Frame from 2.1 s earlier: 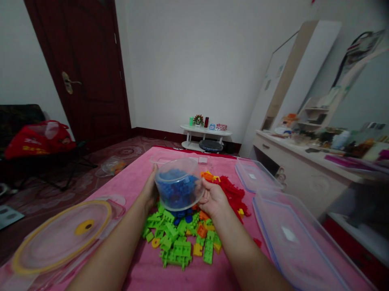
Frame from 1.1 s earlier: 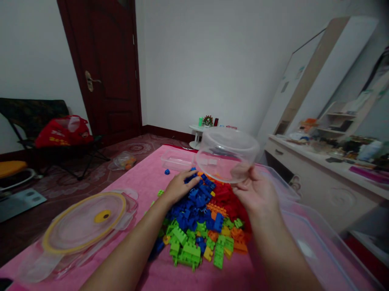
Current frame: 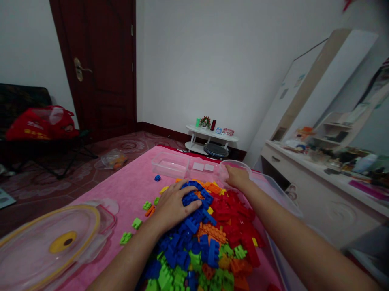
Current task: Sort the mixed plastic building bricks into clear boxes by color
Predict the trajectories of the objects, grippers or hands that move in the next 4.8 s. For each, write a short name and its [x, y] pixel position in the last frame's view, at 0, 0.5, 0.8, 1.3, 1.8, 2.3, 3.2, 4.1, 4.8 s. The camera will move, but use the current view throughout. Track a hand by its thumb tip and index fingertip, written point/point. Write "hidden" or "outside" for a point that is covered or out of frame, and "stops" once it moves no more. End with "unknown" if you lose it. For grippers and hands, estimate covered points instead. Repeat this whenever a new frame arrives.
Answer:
pile of colorful plastic building bricks: [201, 234] [201, 234] [201, 234] [201, 234] [195, 240] [199, 237] [194, 240] [199, 239] [197, 233]
left hand: [200, 202]/[197, 188] [201, 202]/[197, 188] [201, 202]/[198, 189] [200, 202]/[197, 188] [203, 197]/[199, 182] [220, 206]/[214, 188] unknown
right hand: [229, 178]/[227, 168] [229, 179]/[228, 180] [219, 179]/[214, 170] [215, 180]/[213, 173] [208, 216]/[211, 195] [226, 209]/[227, 195] [216, 212]/[217, 201] [198, 228]/[208, 202] [236, 200]/[238, 204]

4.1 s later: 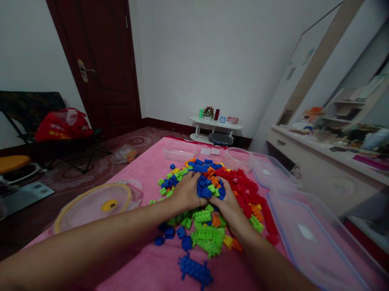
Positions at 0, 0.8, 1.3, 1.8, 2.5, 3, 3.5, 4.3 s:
pile of colorful plastic building bricks: [210, 204] [208, 203] [208, 206] [212, 208] [208, 214] [208, 209] [210, 202] [212, 201]
left hand: [208, 200]/[205, 176] [180, 175]/[173, 168] [195, 188]/[198, 172] [206, 199]/[213, 170] outside/[191, 276] [171, 251]/[188, 214] [222, 215]/[219, 178] [153, 200]/[164, 178]
right hand: [209, 195]/[216, 177] [240, 175]/[243, 180] [230, 173]/[229, 173] [222, 185]/[216, 168] unknown

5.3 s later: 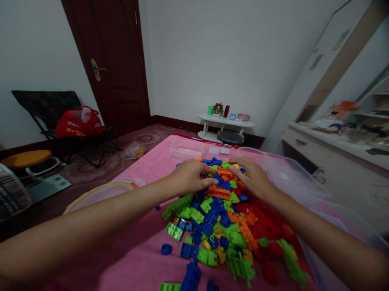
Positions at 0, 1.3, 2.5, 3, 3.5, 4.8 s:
pile of colorful plastic building bricks: [225, 210] [220, 209] [221, 214] [218, 214] [217, 216] [213, 204]
left hand: [215, 181]/[216, 174] [190, 168]/[189, 170] [217, 191]/[217, 169] [184, 231]/[194, 188] [175, 285]/[198, 263] unknown
right hand: [230, 167]/[227, 165] [251, 172]/[245, 172] [227, 170]/[222, 157] [266, 242]/[260, 204] outside/[239, 281] [302, 257]/[268, 202]

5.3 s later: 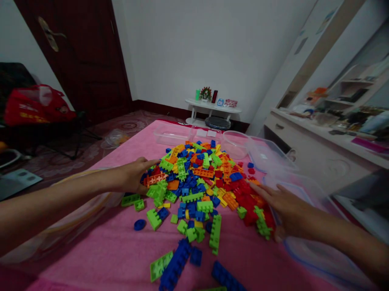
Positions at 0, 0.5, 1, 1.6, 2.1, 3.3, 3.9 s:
pile of colorful plastic building bricks: [199, 184] [202, 183] [201, 185] [202, 188] [197, 187] [192, 181] [189, 180]
left hand: [149, 190]/[160, 164] [173, 193]/[183, 163] [186, 210]/[190, 166] [179, 180]/[188, 157] outside unknown
right hand: [277, 228]/[249, 185] [260, 213]/[248, 182] [236, 205]/[235, 172] [243, 160]/[239, 156] unknown

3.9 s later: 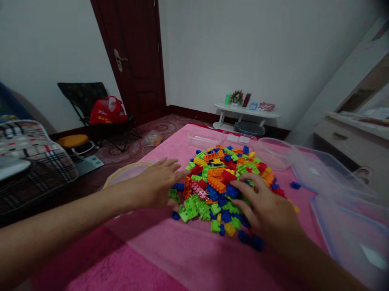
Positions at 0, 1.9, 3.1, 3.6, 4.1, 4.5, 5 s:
pile of colorful plastic building bricks: [224, 184] [237, 188] [234, 185] [233, 186] [234, 186] [226, 191] [227, 196]
left hand: [178, 202]/[191, 175] [235, 220]/[234, 223] [246, 185]/[242, 168] [245, 185]/[242, 168] [246, 182]/[242, 163] [211, 156]/[207, 149] [218, 161]/[215, 155]
right hand: [236, 199]/[232, 186] [275, 264]/[274, 269] [244, 144]/[242, 138] [243, 152]/[238, 153] [241, 151]/[237, 150] [205, 149]/[203, 148] [223, 155]/[226, 156]

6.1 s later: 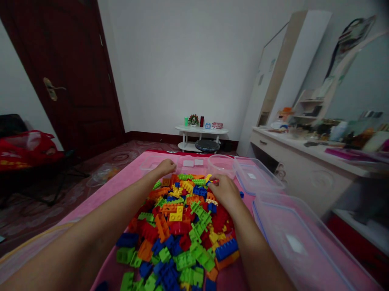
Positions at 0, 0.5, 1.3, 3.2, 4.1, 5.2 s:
pile of colorful plastic building bricks: [179, 226] [179, 226] [179, 226] [175, 224] [180, 234] [183, 235]
left hand: [177, 167]/[176, 171] [177, 164]/[175, 157] [192, 175]/[198, 175] [217, 248]/[217, 227] [168, 216]/[173, 211] [192, 200]/[193, 186]
right hand: [211, 184]/[209, 180] [211, 183]/[210, 180] [219, 175]/[216, 176] [221, 174]/[221, 175] [202, 189]/[198, 184] [198, 196]/[200, 188]

